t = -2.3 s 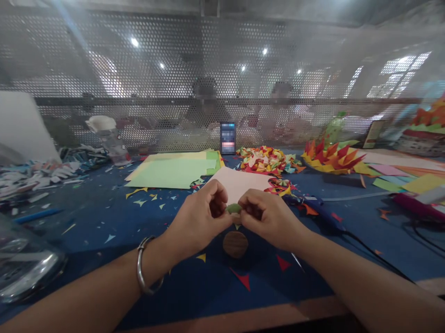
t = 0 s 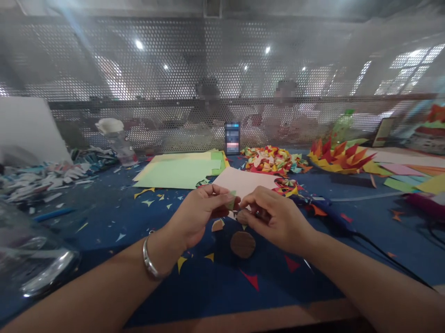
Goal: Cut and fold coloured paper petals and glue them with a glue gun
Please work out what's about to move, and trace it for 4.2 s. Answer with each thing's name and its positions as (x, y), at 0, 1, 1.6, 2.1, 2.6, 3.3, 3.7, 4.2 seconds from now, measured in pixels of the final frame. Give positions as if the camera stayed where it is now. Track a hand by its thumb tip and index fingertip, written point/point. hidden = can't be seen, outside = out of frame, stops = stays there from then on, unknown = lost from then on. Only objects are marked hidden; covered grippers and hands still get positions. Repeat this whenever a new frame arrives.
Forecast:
small green paper petal: (231, 200) (237, 201) (242, 204) stops
left hand: (237, 196)/(229, 199) (244, 201)/(242, 202) (247, 203)/(247, 210) (250, 209)/(250, 210) (253, 209)/(249, 212) (250, 211)/(250, 215) (252, 213)/(250, 216) (248, 208)/(246, 214)
right hand: (247, 213)/(241, 209) (245, 213)/(241, 212) (249, 206)/(247, 207) (248, 207)/(246, 204) (249, 206)/(249, 207) (247, 205)/(250, 207) stops

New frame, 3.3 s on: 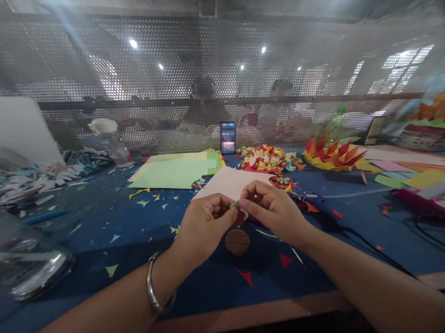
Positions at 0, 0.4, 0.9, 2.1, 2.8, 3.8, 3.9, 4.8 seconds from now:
left hand: (243, 208)/(243, 213) (244, 210)/(243, 214) (241, 205)/(239, 211) (222, 215)/(225, 216) (233, 206)/(226, 199) (231, 203)/(222, 200) (231, 203)/(222, 201) (232, 204)/(228, 193)

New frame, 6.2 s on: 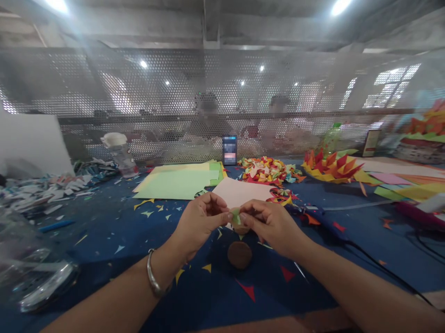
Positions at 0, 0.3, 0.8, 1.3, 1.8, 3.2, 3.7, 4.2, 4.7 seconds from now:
left hand: (236, 216)/(225, 208) (239, 216)/(226, 210) (240, 220)/(222, 217) (240, 219)/(220, 219) (242, 214)/(231, 216) (243, 214)/(233, 217) (242, 215)/(232, 218) (237, 216)/(228, 212) (235, 218)/(227, 215)

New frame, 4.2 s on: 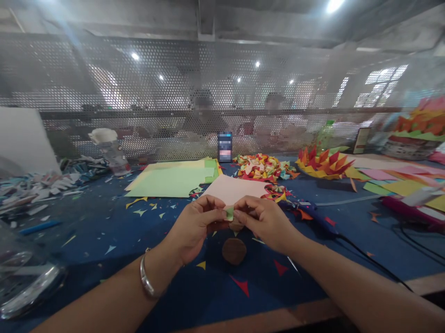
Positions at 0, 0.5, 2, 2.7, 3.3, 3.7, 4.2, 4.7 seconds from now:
left hand: (231, 213)/(222, 208) (229, 215)/(222, 212) (238, 210)/(230, 210) (228, 204)/(221, 202) (223, 201)/(227, 204) (224, 203)/(225, 203) (226, 208)/(227, 204) (230, 210)/(224, 206)

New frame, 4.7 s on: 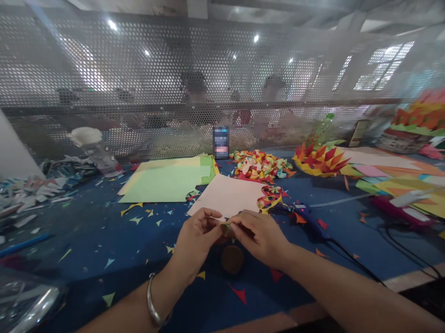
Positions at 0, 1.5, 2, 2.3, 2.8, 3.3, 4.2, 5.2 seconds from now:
small green paper petal: (226, 226) (220, 225) (231, 224) (231, 219) (223, 223) (228, 227) (235, 233) (236, 234)
blue hot glue gun: (307, 216) (307, 211) (310, 218) (301, 219) (306, 221) (289, 218) (290, 231) (290, 233)
left hand: (229, 224)/(222, 217) (220, 219)/(221, 213) (232, 226)/(232, 219) (232, 223)/(229, 216) (225, 220)/(219, 218) (229, 226)/(223, 225) (235, 233)/(231, 227) (232, 234)/(232, 231)
right hand: (235, 228)/(229, 227) (310, 221)/(317, 221) (312, 227)/(307, 219) (304, 237)/(296, 224) (298, 235)/(304, 233) (289, 239)/(302, 246) (281, 245)/(282, 255) (279, 247)/(288, 264)

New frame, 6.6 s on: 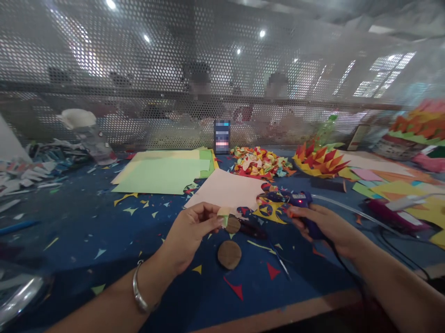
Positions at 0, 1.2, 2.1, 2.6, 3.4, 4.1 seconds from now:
small green paper petal: (224, 216) (227, 223) (227, 222) (227, 222) stops
blue hot glue gun: (298, 202) (295, 222) stops
left hand: (227, 217)/(225, 215) (231, 227)/(229, 224) (232, 225)/(226, 223) (231, 224)/(226, 224) (231, 233)/(230, 220) (234, 224)/(229, 225)
right hand: (288, 208)/(298, 223) (232, 223)/(236, 227) (236, 220)/(236, 221) (236, 221)/(235, 222) (239, 219)/(238, 218) (238, 222)/(237, 224)

